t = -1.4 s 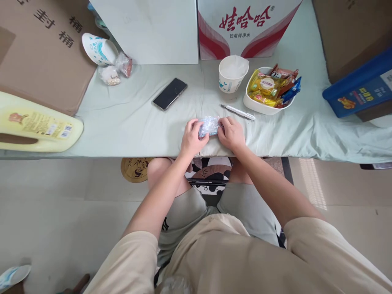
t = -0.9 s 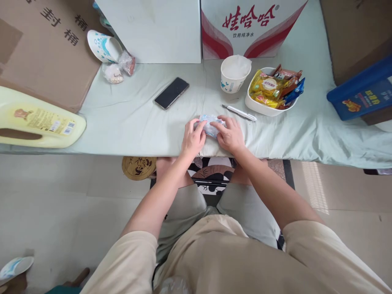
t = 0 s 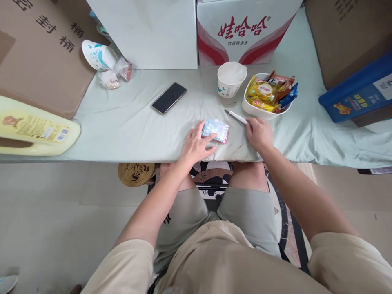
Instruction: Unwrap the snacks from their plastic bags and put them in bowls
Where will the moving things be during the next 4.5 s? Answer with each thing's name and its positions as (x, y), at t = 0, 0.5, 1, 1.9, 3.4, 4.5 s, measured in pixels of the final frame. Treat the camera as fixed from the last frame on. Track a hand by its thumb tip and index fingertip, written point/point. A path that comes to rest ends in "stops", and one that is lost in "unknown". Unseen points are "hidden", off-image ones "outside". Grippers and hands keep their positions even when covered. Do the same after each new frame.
pink and blue snack packets: (216, 131) (216, 132) (215, 130) (212, 131) (213, 136) (214, 139)
clear plastic wrapper: (216, 130) (216, 132) (215, 130) (204, 131) (212, 143) (204, 151)
white utility knife: (238, 117) (225, 127) (253, 123) (246, 124) stops
left hand: (213, 147)/(215, 135) (214, 147)/(216, 134) (212, 144)/(213, 136) (186, 134)/(185, 123) (202, 144)/(204, 132) (204, 130)/(208, 129)
right hand: (247, 124)/(244, 122) (236, 130)/(230, 129) (263, 132)/(258, 128) (227, 132)/(223, 128) (220, 150)/(220, 153) (222, 150)/(217, 135)

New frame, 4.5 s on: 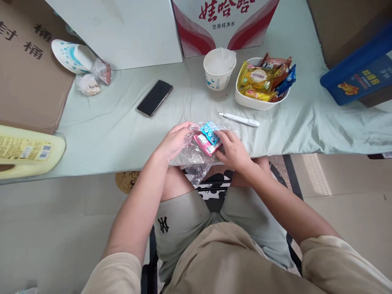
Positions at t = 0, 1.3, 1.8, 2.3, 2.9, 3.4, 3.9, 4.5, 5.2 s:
pink and blue snack packets: (208, 139) (233, 124) (288, 23) (264, 55) (250, 61) (258, 60) (254, 63) (264, 59) (264, 59)
clear plastic wrapper: (197, 154) (206, 148) (211, 146) (211, 145) (211, 145) (210, 146) (211, 146) (211, 145) (193, 137)
left hand: (194, 132)/(199, 129) (186, 133)/(191, 131) (187, 136)/(194, 137) (187, 137)/(194, 138) (187, 137)/(194, 138) (187, 136)/(194, 138) (187, 136)/(194, 138) (187, 136)/(194, 137) (174, 119)/(172, 114)
right hand: (217, 150)/(210, 134) (229, 129)/(223, 126) (277, 40)/(292, 21) (265, 42)/(276, 50) (265, 11)/(254, 51) (258, 38)/(262, 49) (266, 43)/(273, 58) (272, 57)/(265, 50) (221, 154)/(213, 141)

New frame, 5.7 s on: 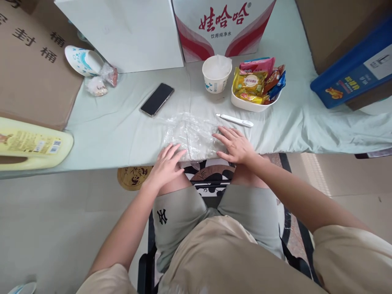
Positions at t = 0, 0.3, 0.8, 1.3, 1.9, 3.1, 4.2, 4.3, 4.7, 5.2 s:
clear plastic wrapper: (191, 136) (190, 137) (198, 135) (198, 138) (199, 138) (196, 144) (201, 140) (200, 134) (202, 118) (201, 125)
left hand: (182, 166)/(186, 153) (170, 156)/(177, 154) (172, 152)/(176, 153) (174, 153)/(172, 147) (167, 134)/(167, 140) (163, 146)/(163, 148) (183, 122)/(187, 109) (185, 115)/(187, 100) (192, 114)/(195, 115) (193, 119)/(194, 118)
right hand: (214, 153)/(211, 135) (216, 151)/(214, 134) (231, 130)/(226, 121) (231, 135)/(233, 140) (235, 137)/(243, 125) (233, 144)/(225, 140) (200, 142)/(199, 118) (201, 134)/(200, 126) (201, 114)/(205, 117) (204, 119)/(204, 118)

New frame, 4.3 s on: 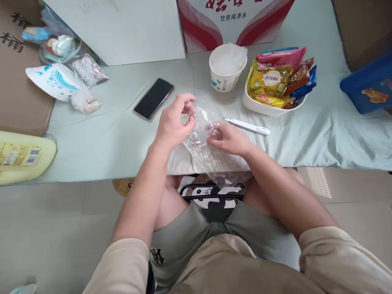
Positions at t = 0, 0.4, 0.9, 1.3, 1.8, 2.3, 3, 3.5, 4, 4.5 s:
clear plastic wrapper: (207, 143) (210, 125) (208, 132) (211, 140) (204, 132) (208, 123) (206, 131) (206, 127) (212, 121) (207, 124)
left hand: (189, 121)/(192, 103) (198, 121)/(201, 120) (198, 125)/(199, 123) (192, 119)/(193, 126) (194, 123)/(185, 106) (200, 125)/(199, 122) (187, 118)/(190, 122) (198, 129)/(192, 116) (207, 126)/(202, 113) (203, 122)/(203, 120)
right hand: (208, 143)/(207, 133) (210, 121)/(213, 124) (213, 126)/(212, 124) (227, 115)/(222, 112) (214, 129)/(220, 109) (213, 122)/(213, 121) (226, 119)/(220, 123) (214, 129)/(220, 112) (217, 127)/(218, 127) (211, 126)/(216, 117)

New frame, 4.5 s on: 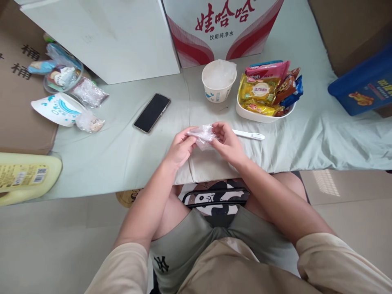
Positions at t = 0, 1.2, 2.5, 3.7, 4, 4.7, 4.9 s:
clear plastic wrapper: (204, 136) (199, 136) (218, 82) hidden hidden hidden hidden
white paper bowl with blue pattern: (219, 81) (219, 81) (224, 75) (267, 72) (321, 46) (329, 19) (329, 19)
white tub of snacks: (266, 96) (266, 96) (266, 96) (306, 104) (328, 103) (330, 72) (324, 59)
left hand: (200, 135)/(200, 131) (193, 130)/(187, 129) (216, 93)/(217, 89) (244, 84)/(247, 87) (288, 62)/(296, 60) (231, 95)/(235, 89) (231, 95)/(235, 89)
right hand: (207, 138)/(212, 128) (203, 144)/(205, 143) (206, 130)/(204, 131) (289, 125)/(280, 128) (303, 130)/(292, 131) (288, 120)/(289, 112) (287, 103)/(289, 92)

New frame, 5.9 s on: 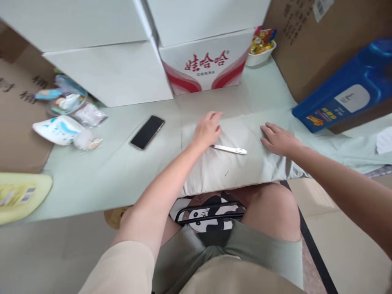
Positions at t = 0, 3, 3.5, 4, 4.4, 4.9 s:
white paper bowl with blue pattern: (58, 131) (20, 121) (52, 79) (190, 97) (189, 122) (189, 122)
clear plastic bowl: hidden hidden (22, 105) (143, 109) (217, 111) (217, 111)
left hand: (217, 127)/(222, 116) (170, 162)/(167, 168) (179, 161)/(180, 168) (185, 157)/(190, 163) (189, 151)/(194, 154) (188, 151)/(193, 141)
right hand: (261, 138)/(261, 127) (51, 127)/(53, 123) (55, 80)/(47, 82) (208, 110)/(207, 105) (215, 130)/(211, 115) (220, 136)/(213, 131)

